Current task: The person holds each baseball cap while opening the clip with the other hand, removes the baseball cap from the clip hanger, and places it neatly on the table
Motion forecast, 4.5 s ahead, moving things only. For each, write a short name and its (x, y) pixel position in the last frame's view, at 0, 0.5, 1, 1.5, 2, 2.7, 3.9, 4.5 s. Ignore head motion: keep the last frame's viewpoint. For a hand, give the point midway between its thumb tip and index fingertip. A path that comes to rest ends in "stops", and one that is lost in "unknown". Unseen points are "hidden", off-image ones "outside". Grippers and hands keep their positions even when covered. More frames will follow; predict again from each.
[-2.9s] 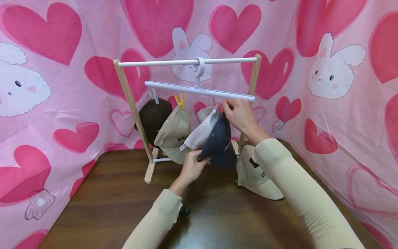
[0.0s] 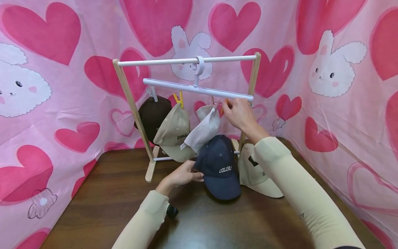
white baseball cap: (203, 130) (203, 130) (203, 130) (203, 130) (202, 129) (201, 129) (195, 129) (197, 129)
left hand: (205, 175) (205, 185) (203, 175) (199, 168) (195, 152) (190, 142) (183, 140) (184, 144)

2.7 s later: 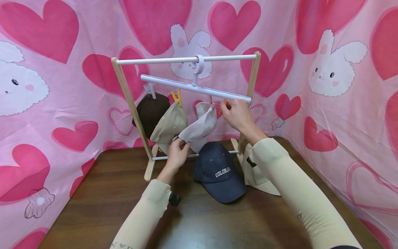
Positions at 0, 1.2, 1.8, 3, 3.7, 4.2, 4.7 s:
left hand: (190, 142) (182, 140) (183, 143) (185, 142) (186, 143) stops
right hand: (223, 107) (225, 106) (225, 103) (212, 103) (209, 102) (211, 101) (213, 101)

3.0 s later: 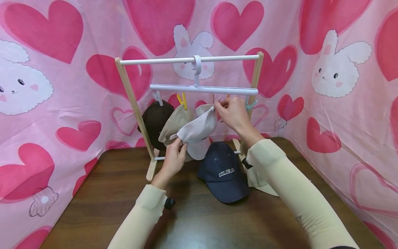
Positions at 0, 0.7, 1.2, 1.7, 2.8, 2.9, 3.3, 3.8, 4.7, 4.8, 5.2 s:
white baseball cap: (200, 129) (200, 129) (199, 130) (198, 132) (189, 136) (188, 136) (186, 142) (186, 152) (189, 162) stops
left hand: (187, 142) (188, 143) (188, 144) (187, 146) (175, 146) (175, 147) (172, 149) (172, 157) (174, 175) stops

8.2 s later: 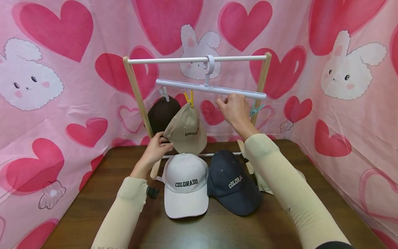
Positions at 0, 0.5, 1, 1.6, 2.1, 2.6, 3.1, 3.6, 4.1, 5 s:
khaki baseball cap: (186, 130) (190, 129) (197, 131) (196, 134) (197, 135) (197, 137) stops
lavender clip hanger: (208, 88) (209, 88) (212, 88) (214, 88) stops
left hand: (168, 139) (176, 139) (185, 139) (187, 151) (188, 152) stops
right hand: (221, 102) (221, 102) (226, 103) (228, 101) (231, 99) (231, 97) (232, 97) (233, 96) (234, 95) (231, 105)

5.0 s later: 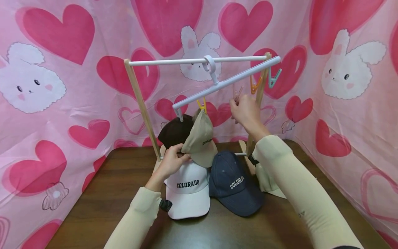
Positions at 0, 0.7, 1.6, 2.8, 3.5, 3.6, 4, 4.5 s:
khaki baseball cap: (201, 139) (200, 139) (200, 139) (203, 138) (210, 139) (211, 141) (214, 142) (214, 144)
left hand: (190, 154) (190, 155) (190, 155) (192, 151) (198, 149) (199, 149) (201, 143) (200, 143)
right hand: (232, 105) (210, 103) (200, 106) stops

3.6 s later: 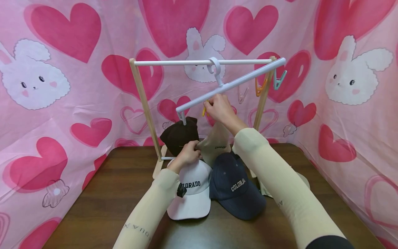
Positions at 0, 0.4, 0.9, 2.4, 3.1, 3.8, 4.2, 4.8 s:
left hand: (201, 151) (203, 145) (202, 145) (169, 143) (164, 139) (170, 144) (171, 146) (169, 143)

